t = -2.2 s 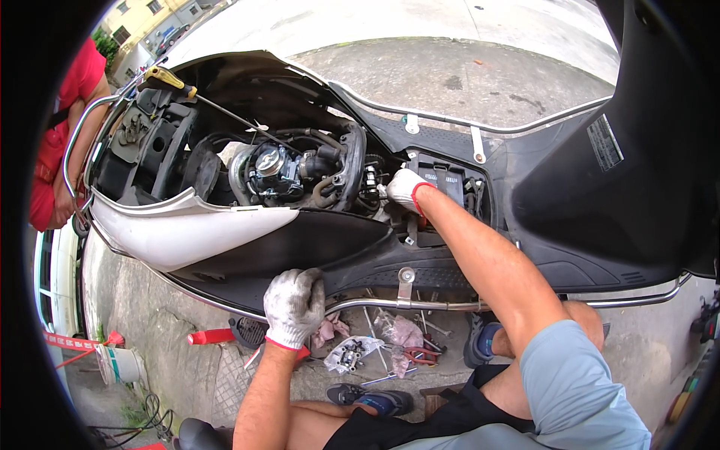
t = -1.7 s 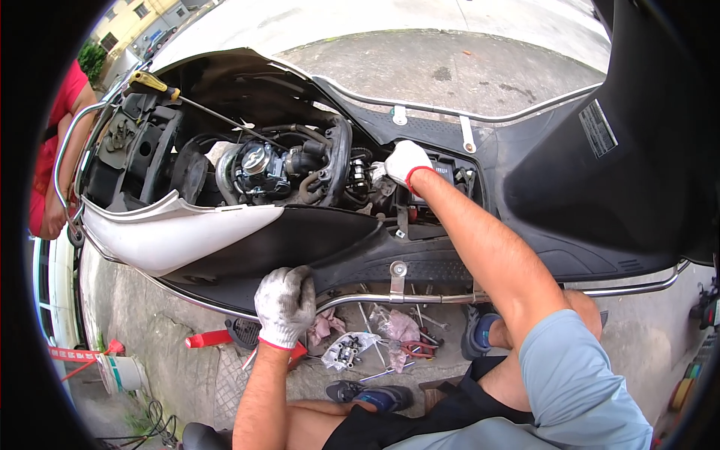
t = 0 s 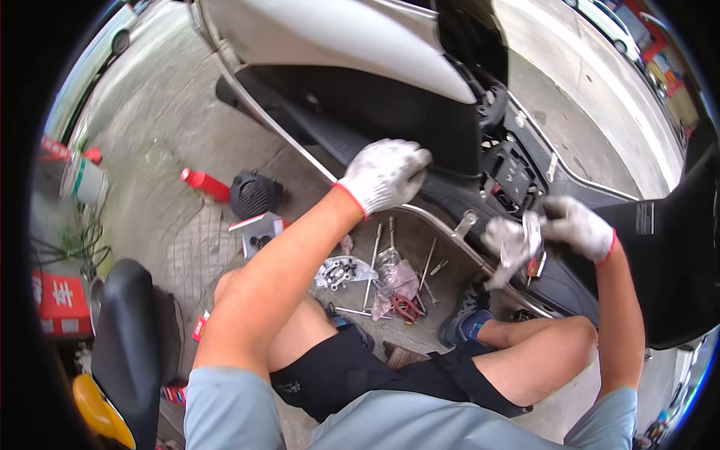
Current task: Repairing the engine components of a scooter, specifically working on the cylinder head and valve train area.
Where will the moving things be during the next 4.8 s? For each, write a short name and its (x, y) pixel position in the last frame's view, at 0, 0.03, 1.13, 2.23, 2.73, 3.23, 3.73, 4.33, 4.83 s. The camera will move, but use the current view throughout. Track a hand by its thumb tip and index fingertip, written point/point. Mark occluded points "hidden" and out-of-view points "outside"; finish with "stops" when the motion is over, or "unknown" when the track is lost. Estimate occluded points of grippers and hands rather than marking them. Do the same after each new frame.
metal rocker arm assembly: (338, 272) (338, 272) (339, 278) (355, 279) (437, 263) (443, 280) (432, 266) (438, 247) (456, 254)
crumpled whitish rag: (512, 245) (506, 256) (407, 325) stops
left hand: (419, 173)/(421, 164) (417, 174)/(419, 165) (277, 148)/(282, 136) (322, 188)/(320, 180) (419, 224)/(433, 232) (418, 249)/(417, 242) (392, 231)/(419, 232) (383, 232)/(413, 219) (409, 237)/(429, 221)
right hand: (538, 231)/(536, 230) (531, 243)/(527, 241) (352, 272)/(351, 265) (370, 276)/(374, 262) (450, 248)/(457, 228) (459, 243)/(453, 240) (468, 258)/(458, 231) (448, 274)/(462, 209) (463, 270)/(462, 216)

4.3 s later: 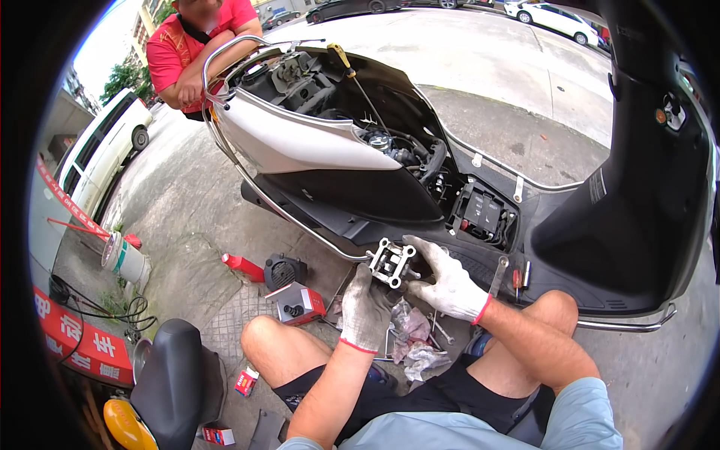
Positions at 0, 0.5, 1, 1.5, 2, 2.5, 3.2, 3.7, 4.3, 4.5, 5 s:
metal rocker arm assembly: (391, 263) (402, 264) (405, 257) (423, 227) (426, 231) (416, 238) (464, 214) (475, 190) (454, 192) (446, 191) (441, 188)
left hand: (360, 265)/(382, 254) (374, 262)/(392, 252) (379, 256)/(400, 246) (406, 243)/(412, 227) (411, 239)/(412, 225) (398, 248)/(412, 242) (442, 222)/(455, 227) (457, 240)/(464, 246) (462, 250)/(470, 256) stops
right hand: (411, 286)/(410, 237) (421, 280)/(414, 243) (411, 282)/(419, 219) (440, 260)/(426, 201) (442, 258)/(429, 212) (424, 265)/(426, 207) (463, 231)/(473, 190) (473, 202)/(478, 173) (455, 202)/(454, 174) (450, 202)/(451, 175) (442, 201)/(450, 173)

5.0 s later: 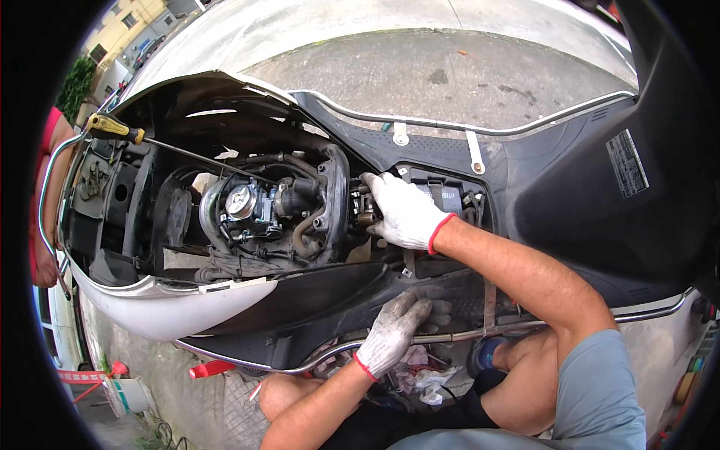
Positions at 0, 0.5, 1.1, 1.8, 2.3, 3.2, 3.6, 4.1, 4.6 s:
right hand: (373, 227)/(368, 176) (367, 223)/(364, 177) (358, 201)/(364, 190) (371, 226)/(375, 186) (368, 226)/(372, 189) (364, 229)/(374, 200) (365, 228)/(370, 191) (363, 226)/(369, 176) (364, 227)/(365, 179)

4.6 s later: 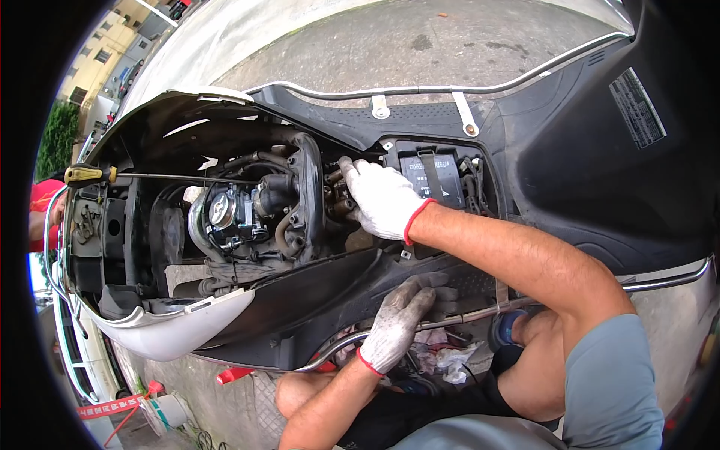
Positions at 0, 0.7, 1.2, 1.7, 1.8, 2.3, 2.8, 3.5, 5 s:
left hand: (430, 292)/(441, 281) (428, 290)/(438, 278) (435, 295)/(442, 283) (427, 288)/(438, 279) (428, 287)/(437, 278) (428, 288)/(437, 278) (426, 290)/(435, 280) (420, 293)/(426, 289) (427, 290)/(434, 286)
right hand: (356, 212)/(349, 162) (369, 205)/(366, 164) (361, 210)/(357, 173) (364, 206)/(362, 177) (368, 195)/(366, 167) (358, 176)/(354, 168) (354, 172)/(357, 172) (354, 168)/(342, 161) (352, 216)/(354, 160)

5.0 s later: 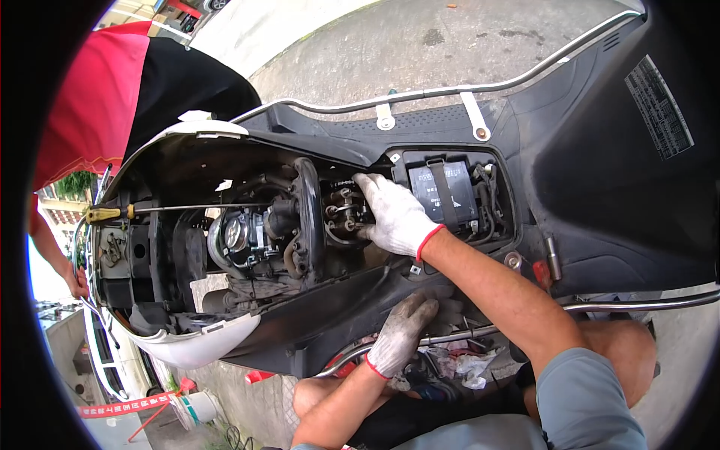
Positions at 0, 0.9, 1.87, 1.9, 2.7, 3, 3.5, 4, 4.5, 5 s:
left hand: (436, 304)/(446, 298) (432, 301)/(443, 294) (435, 303)/(449, 297) (435, 302)/(450, 297) (441, 308)/(453, 300) (439, 301)/(449, 296) (444, 306)/(454, 291) (452, 308)/(458, 291) (375, 284)/(389, 262) (322, 318)/(331, 292)
right hand: (363, 229)/(361, 173) (381, 208)/(380, 203) (372, 197)/(376, 188) (372, 197)/(375, 188) (382, 198)/(377, 176) (382, 187)/(382, 173) (374, 173)/(372, 168) (369, 177)/(375, 165) (498, 182)/(507, 162) (546, 292)/(527, 268)

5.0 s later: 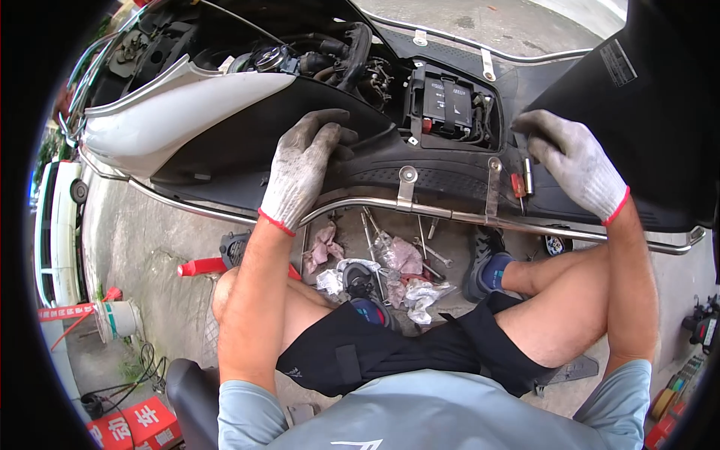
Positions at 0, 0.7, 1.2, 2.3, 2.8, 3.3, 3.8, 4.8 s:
white paper holding nuts and washers: (340, 279) (340, 279) (340, 279) (329, 279) (318, 280) (314, 286) (312, 279) hidden
left hand: (333, 127)/(345, 117) (271, 137)/(290, 117) (205, 301)/(211, 288) (342, 285)/(336, 276) (361, 272)/(361, 265) (342, 294)/(339, 289) (339, 290)/(338, 282) (345, 255)/(337, 235)
right hand: (538, 142)/(522, 126) (491, 178)/(477, 162) (465, 197)/(454, 178) (546, 197)/(522, 186) (541, 190)/(519, 179) (543, 193)/(522, 181) (542, 194)/(522, 180) (575, 143)/(572, 141)

